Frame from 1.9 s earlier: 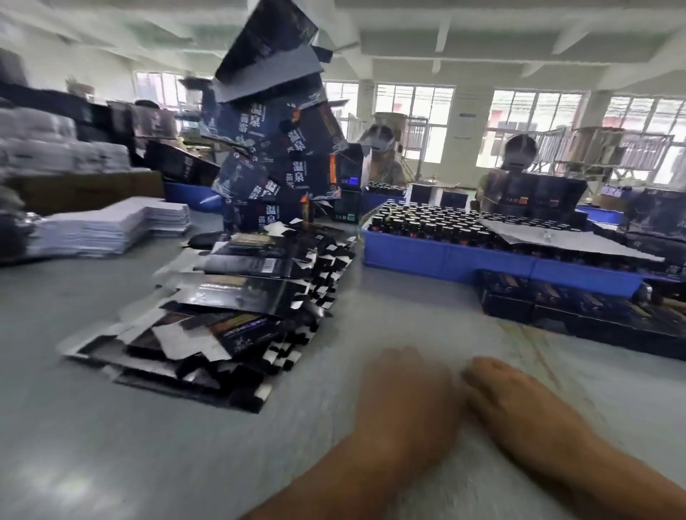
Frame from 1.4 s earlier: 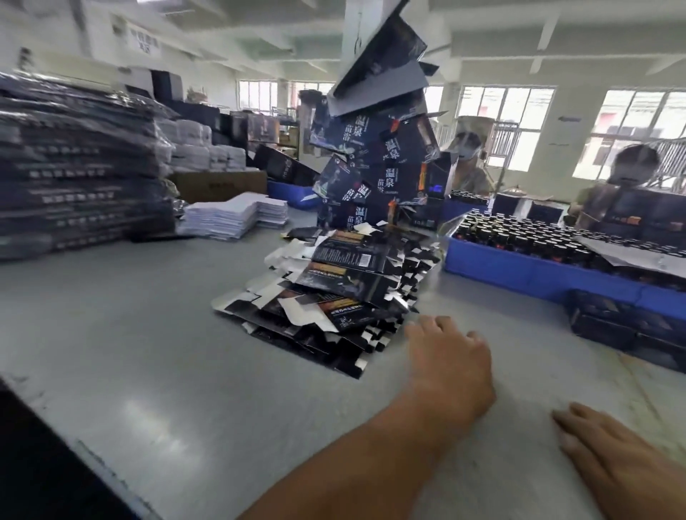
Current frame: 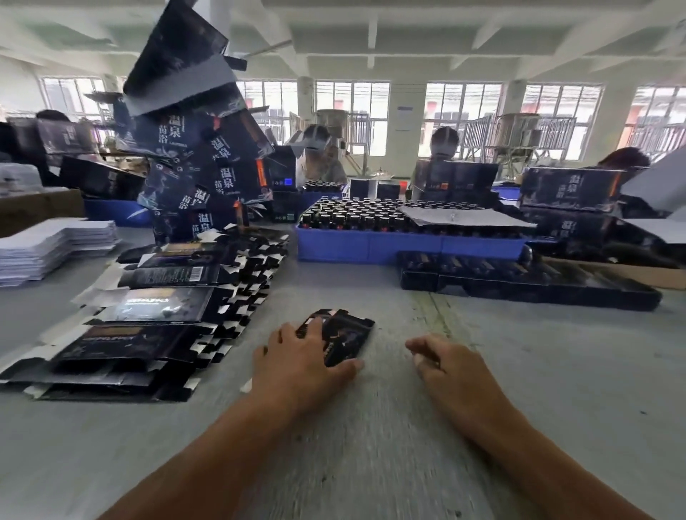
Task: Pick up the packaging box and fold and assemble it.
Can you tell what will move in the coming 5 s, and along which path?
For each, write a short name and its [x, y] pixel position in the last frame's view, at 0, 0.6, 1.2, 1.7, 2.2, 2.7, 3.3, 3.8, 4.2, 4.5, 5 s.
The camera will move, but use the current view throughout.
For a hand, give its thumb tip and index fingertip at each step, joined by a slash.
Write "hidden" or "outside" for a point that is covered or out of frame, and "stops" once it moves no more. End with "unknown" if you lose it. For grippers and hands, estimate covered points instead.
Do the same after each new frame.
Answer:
dark printed packaging box: [319, 343] [325, 353] [388, 351] [385, 345] [383, 343] [384, 333] [385, 332] [375, 331] [381, 332] [381, 332] [391, 339]
left hand: [362, 359]/[320, 317] [349, 363]/[357, 324] [381, 382]/[400, 337] [419, 401]/[384, 288] [411, 393]/[390, 301] [408, 379]/[409, 314] [392, 373]/[393, 312] [376, 366]/[389, 315] [393, 367]/[401, 318] [393, 366]/[394, 302] [403, 370]/[391, 289]
right hand: [416, 349]/[403, 332] [428, 342]/[419, 327] [437, 338]/[438, 319] [426, 316]/[418, 316] [415, 334]/[410, 316] [421, 332]/[414, 283] [423, 329]/[408, 304] [397, 362]/[398, 299] [401, 345]/[418, 295] [399, 349]/[399, 319] [406, 334]/[411, 323]

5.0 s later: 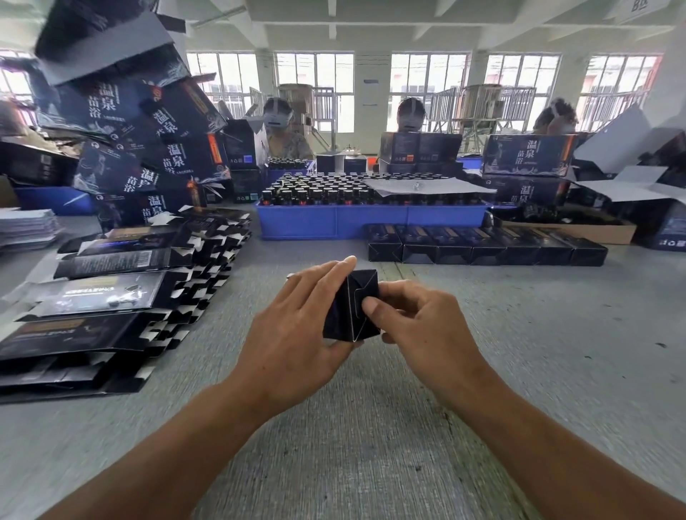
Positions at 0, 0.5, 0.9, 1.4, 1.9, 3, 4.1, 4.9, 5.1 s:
dark printed packaging box: [343, 306] [347, 305] [351, 307] [353, 306] [331, 304] [360, 321] [363, 321] [345, 316] [335, 300]
left hand: [364, 338]/[347, 257] [368, 340]/[352, 257] [372, 341]/[357, 259] [372, 339]/[359, 255] [316, 272]/[292, 236] [334, 271]/[344, 260] [336, 276]/[343, 256] [300, 304]/[289, 289] [302, 307]/[295, 299]
right hand: [364, 302]/[367, 289] [368, 297]/[370, 284] [374, 291]/[372, 287] [347, 306]/[372, 259] [355, 351]/[358, 310] [390, 269]/[393, 236] [388, 268]/[384, 258] [361, 309]/[356, 306] [336, 310]/[340, 295]

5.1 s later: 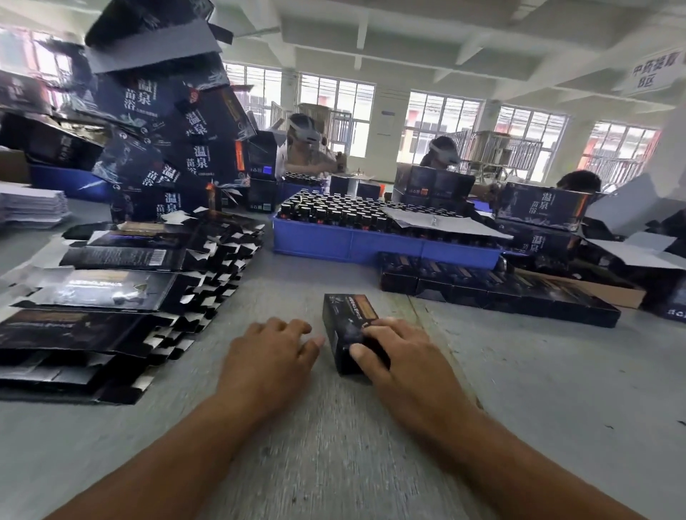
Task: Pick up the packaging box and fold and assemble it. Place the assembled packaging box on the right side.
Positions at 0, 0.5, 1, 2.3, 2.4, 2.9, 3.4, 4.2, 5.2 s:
dark printed packaging box: [353, 330] [364, 274] [369, 270] stops
dark printed packaging box: [66, 330] [66, 330] [66, 330] [255, 387] [272, 382] [294, 385] [343, 352] [362, 336] [346, 318]
left hand: [319, 333]/[309, 322] [328, 336]/[312, 333] [324, 340]/[308, 338] [363, 384]/[355, 350] [365, 402]/[341, 338] [341, 437]/[325, 333] [379, 403]/[358, 302] [372, 378]/[395, 309] [340, 368]/[367, 313]
right hand: [357, 342]/[359, 325] [355, 284]/[369, 265] [338, 301]/[350, 269] [367, 382]/[336, 366] [369, 371]/[346, 348] [391, 353]/[376, 333] [400, 351]/[402, 344] [409, 334]/[400, 291] [365, 366]/[379, 295]

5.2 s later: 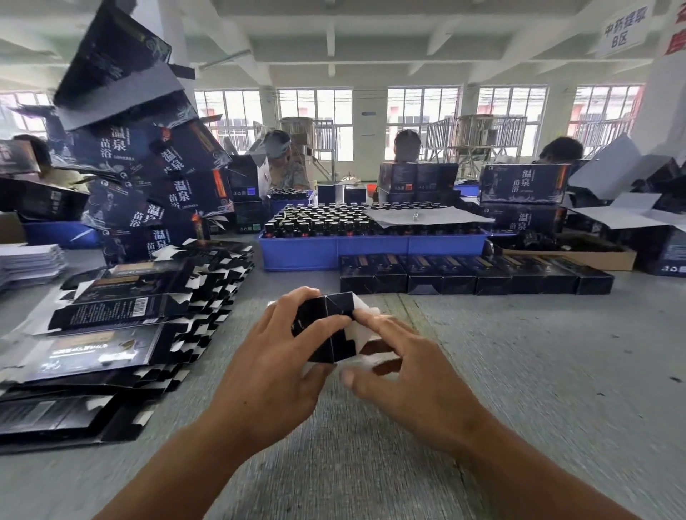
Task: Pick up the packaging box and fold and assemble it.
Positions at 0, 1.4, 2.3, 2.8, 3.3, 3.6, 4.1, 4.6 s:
dark printed packaging box: [322, 327] [347, 342] [353, 308] [351, 348] [356, 357] [356, 361] stops
left hand: [325, 376]/[342, 319] [355, 381]/[352, 297] [339, 360]/[339, 285] [339, 321]/[306, 269] [350, 338]/[341, 292] [328, 305]/[344, 299] [334, 313]/[345, 302] [335, 312]/[327, 293]
right hand: [340, 371]/[349, 301] [369, 336]/[371, 330] [377, 360]/[386, 312] [360, 339]/[371, 300] [368, 327]/[375, 272] [383, 309]/[370, 288] [384, 309]/[379, 285] [391, 306]/[382, 288]

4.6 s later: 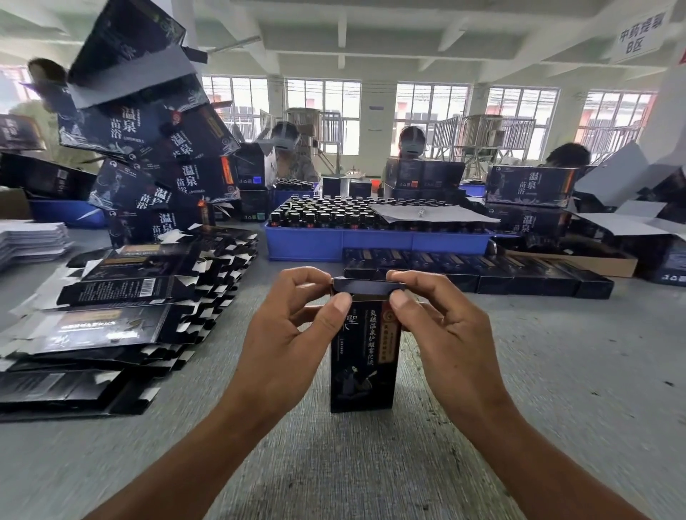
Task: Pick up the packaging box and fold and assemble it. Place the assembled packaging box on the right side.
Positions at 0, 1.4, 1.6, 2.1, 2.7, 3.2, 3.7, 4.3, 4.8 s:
dark printed packaging box: [364, 350] [332, 322] [330, 344] [316, 303] [327, 267] stops
dark printed packaging box: [105, 328] [105, 328] [105, 328] [105, 328] [105, 328] [105, 328] [141, 332] [308, 362] [324, 365]
left hand: [345, 299]/[337, 281] [313, 305]/[282, 260] [283, 313]/[264, 286] [277, 339]/[276, 331] [280, 338]/[278, 331] [273, 349]/[269, 336] [240, 330]/[204, 324] [353, 393]/[326, 324] [353, 397]/[325, 329]
right hand: [398, 297]/[390, 279] [344, 360]/[347, 309] [336, 375]/[341, 325] [324, 314]/[322, 289] [320, 283]/[326, 256] [307, 360]/[307, 337] [321, 361]/[314, 339] [364, 344]/[351, 328] [388, 330]/[377, 318]

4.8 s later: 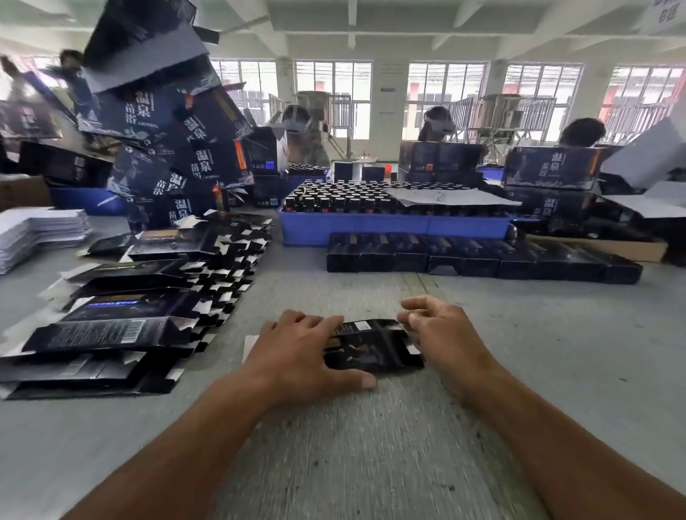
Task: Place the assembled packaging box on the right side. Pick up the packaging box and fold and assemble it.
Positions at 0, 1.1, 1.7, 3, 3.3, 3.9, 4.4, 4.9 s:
dark printed packaging box: [345, 347] [353, 323] [350, 310] [347, 300] [343, 300] [349, 297] [357, 304] [360, 305]
left hand: [375, 379]/[344, 313] [366, 364]/[356, 279] [372, 345]/[375, 271] [350, 338]/[368, 287] [346, 334]/[365, 288] [353, 333]/[366, 273] [363, 339]/[363, 264] [369, 341]/[366, 262]
right hand: [408, 313]/[397, 302] [399, 333]/[382, 306] [394, 308]/[383, 286] [387, 300]/[374, 278] [370, 325]/[370, 273] [378, 310]/[372, 286] [377, 304]/[377, 293] [381, 299]/[383, 291]

